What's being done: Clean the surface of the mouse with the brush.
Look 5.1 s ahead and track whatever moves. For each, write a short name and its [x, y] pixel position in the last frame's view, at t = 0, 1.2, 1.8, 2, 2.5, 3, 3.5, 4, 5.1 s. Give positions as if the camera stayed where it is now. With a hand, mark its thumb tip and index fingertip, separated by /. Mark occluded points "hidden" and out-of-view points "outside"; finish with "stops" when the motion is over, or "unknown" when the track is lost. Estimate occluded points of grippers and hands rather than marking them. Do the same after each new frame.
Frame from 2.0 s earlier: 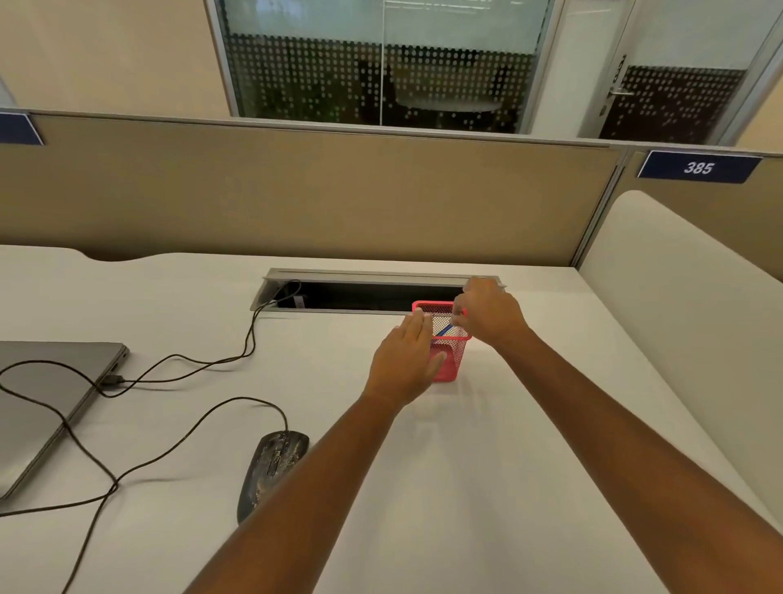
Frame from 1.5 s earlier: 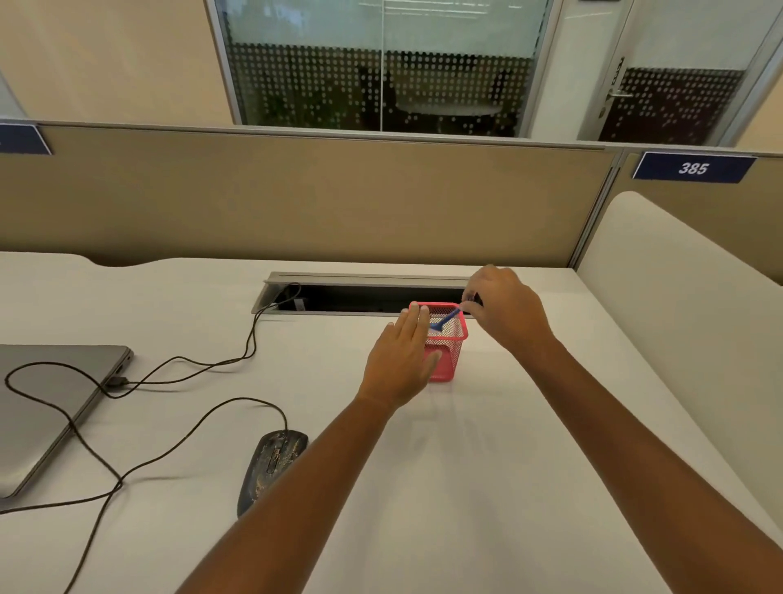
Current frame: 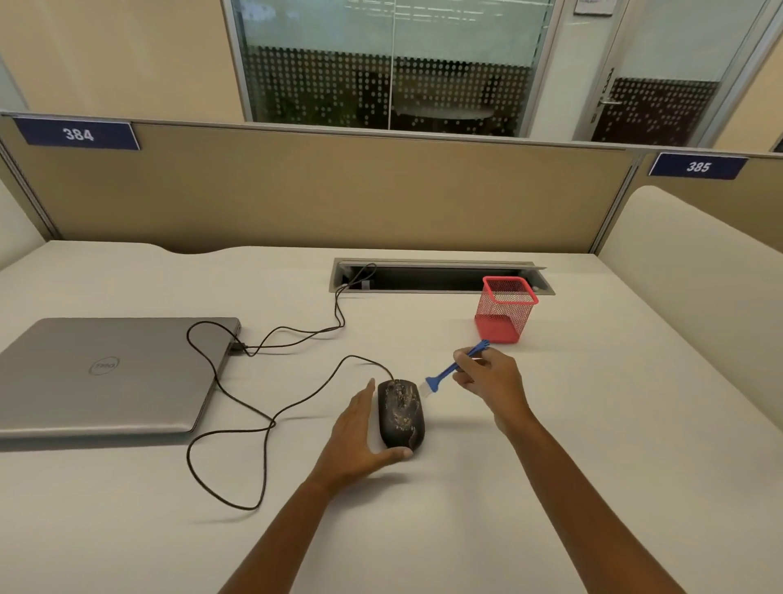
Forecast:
small blue brush: [456, 365] [411, 351] [412, 353] [435, 353] [416, 372] [443, 371] [449, 365] [427, 358] [403, 371]
left hand: [415, 450]/[373, 379] [414, 445]/[384, 374] [413, 444]/[385, 373] [413, 445]/[385, 374] [413, 443]/[385, 374] [413, 444]/[385, 374] [413, 443]/[385, 374] [413, 443]/[386, 375] [413, 443]/[391, 378]
right hand: [457, 353]/[454, 356] [415, 339]/[421, 333] [414, 343]/[420, 336] [438, 346]/[441, 341] [420, 370]/[412, 370] [447, 367]/[440, 365] [457, 353]/[454, 357] [431, 348]/[430, 348] [402, 366]/[397, 358]

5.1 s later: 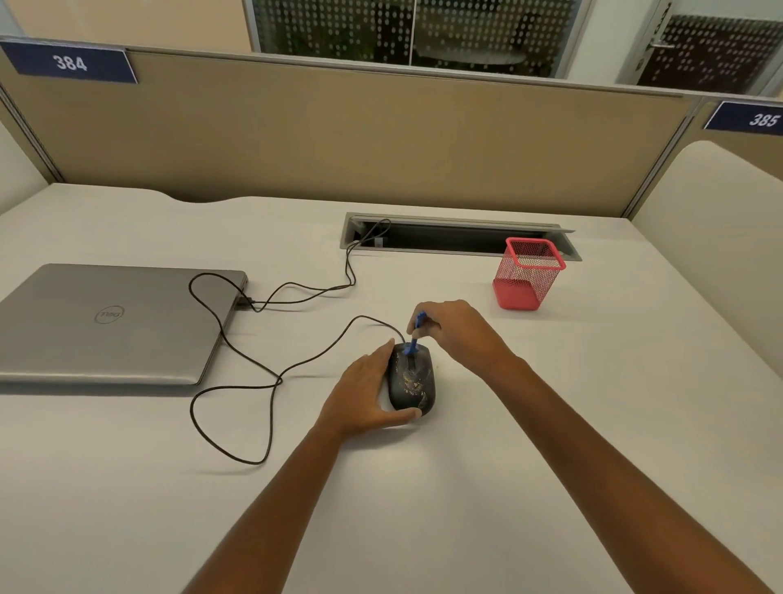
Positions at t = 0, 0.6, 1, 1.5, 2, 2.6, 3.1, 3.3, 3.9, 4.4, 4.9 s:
small blue brush: [416, 334] [418, 321] [420, 348] [412, 329] [405, 329] [418, 339] [429, 337] [446, 345] [461, 355] [459, 394] [460, 426]
right hand: [416, 329]/[410, 321] [417, 314]/[413, 310] [423, 336]/[417, 334] [408, 324]/[405, 314] [402, 324]/[397, 313] [416, 330]/[410, 326] [431, 330]/[424, 331] [445, 337]/[439, 338] [465, 348]/[456, 350] [469, 399]/[458, 392] [467, 434]/[459, 424]

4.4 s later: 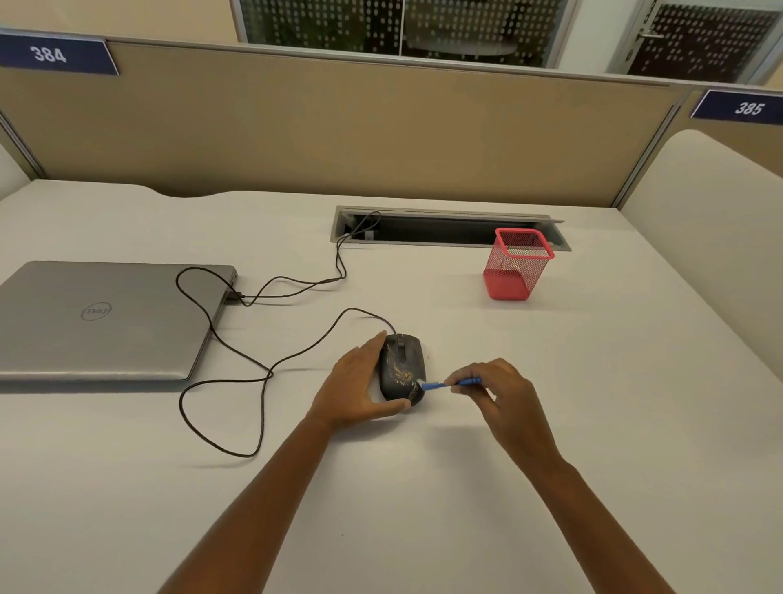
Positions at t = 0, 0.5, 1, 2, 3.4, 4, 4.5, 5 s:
small blue brush: [449, 383] [450, 414] [437, 412] [436, 381] [417, 377] [419, 348] [393, 336] [386, 324]
left hand: [413, 399]/[387, 329] [409, 401]/[390, 332] [409, 401]/[389, 331] [408, 404]/[386, 332] [403, 403]/[383, 338] [405, 403]/[385, 338] [407, 402]/[374, 331] [408, 402]/[368, 328]
right hand: [458, 388]/[447, 381] [456, 422]/[449, 412] [443, 430]/[437, 419] [443, 393]/[436, 380] [422, 387]/[413, 382] [422, 339]/[413, 335] [390, 327]/[383, 320] [384, 319]/[380, 311]

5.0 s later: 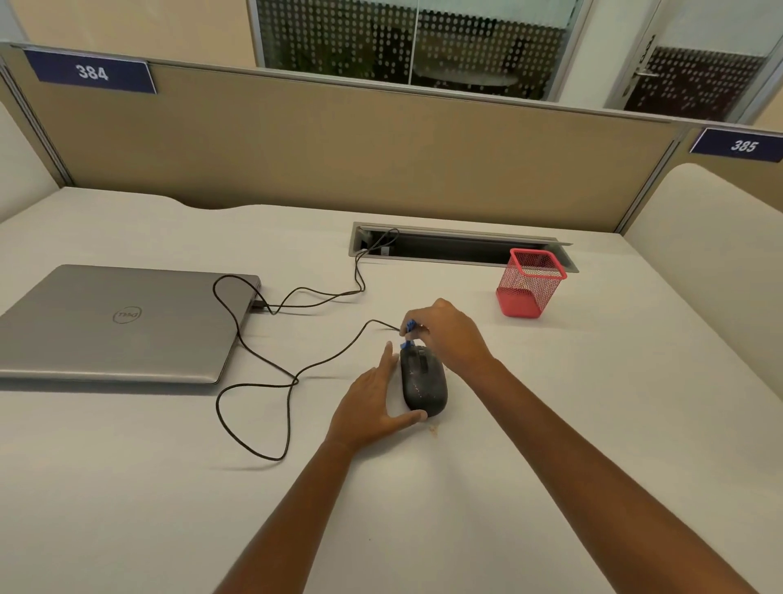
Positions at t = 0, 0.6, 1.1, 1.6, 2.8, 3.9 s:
small blue brush: [409, 336] [421, 351] [433, 386] [449, 440] [456, 320] [462, 324]
left hand: [430, 412]/[391, 339] [428, 412]/[392, 339] [425, 413]/[393, 344] [396, 391]/[395, 386] [436, 414]/[406, 341] [434, 407]/[410, 338]
right hand: [408, 331]/[403, 323] [432, 342]/[416, 345] [445, 392]/[435, 393] [460, 461]/[455, 455] [462, 306]/[462, 308] [471, 311]/[475, 312]

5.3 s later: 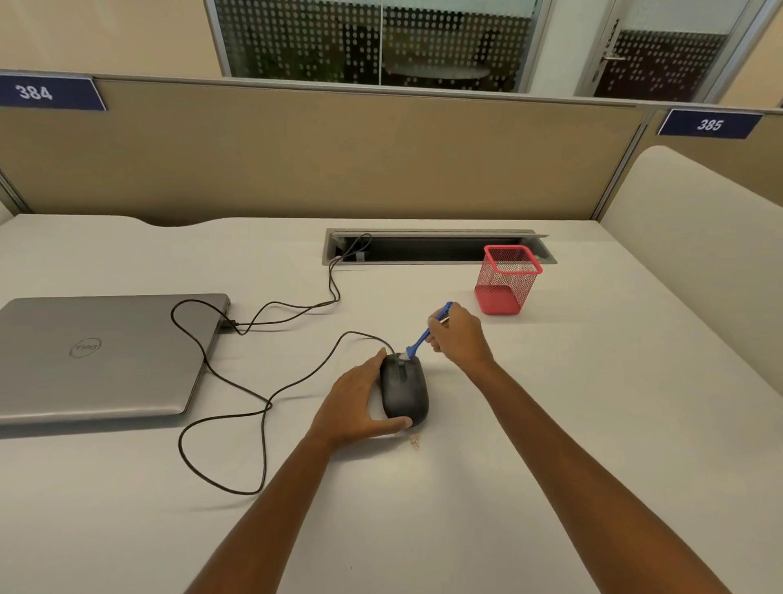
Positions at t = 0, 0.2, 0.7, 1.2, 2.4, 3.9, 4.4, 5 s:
small blue brush: [428, 331] [432, 331] [440, 355] [432, 343] [454, 359] [394, 361] [403, 362] [395, 412]
left hand: [413, 421]/[387, 348] [413, 419]/[387, 348] [413, 419]/[387, 347] [413, 419]/[388, 348] [412, 421]/[386, 348] [411, 421]/[376, 342] [410, 425]/[371, 345] [406, 429]/[368, 352]
right hand: [432, 315]/[437, 317] [435, 311]/[439, 315] [447, 340]/[446, 344] [436, 342]/[431, 340] [460, 353]/[454, 353] [397, 351]/[384, 351] [404, 362]/[401, 359] [407, 424]/[396, 428]

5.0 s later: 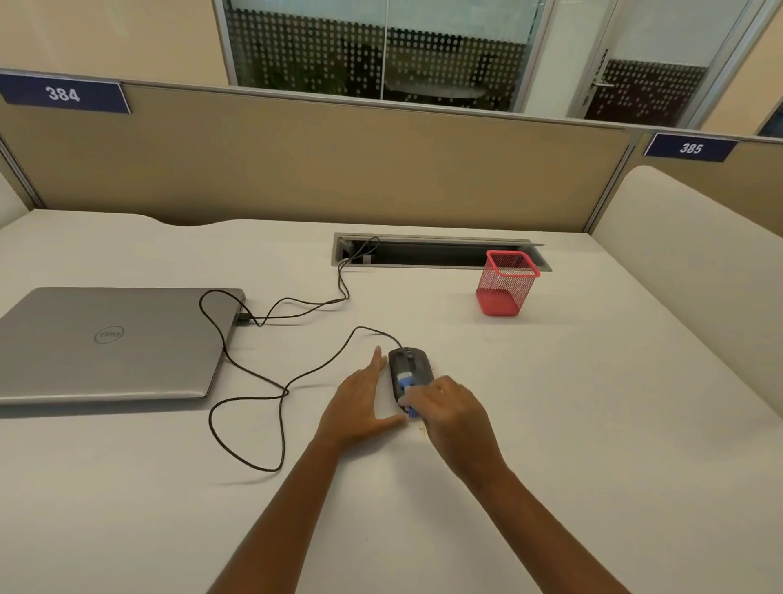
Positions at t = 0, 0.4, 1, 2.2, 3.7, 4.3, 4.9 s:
small blue brush: [409, 396] [391, 355] [434, 452] [435, 411] [434, 369] [430, 422] [445, 451]
left hand: [415, 415]/[379, 345] [409, 418]/[375, 350] [385, 409]/[369, 352] [347, 391]/[347, 379] [426, 406]/[388, 340] [381, 396]/[380, 359] [371, 394]/[376, 368]
right hand: [419, 407]/[410, 410] [402, 367]/[394, 369] [446, 469]/[439, 472] [443, 431]/[436, 418] [436, 360]/[427, 364] [439, 439]/[430, 433] [449, 475]/[442, 470]

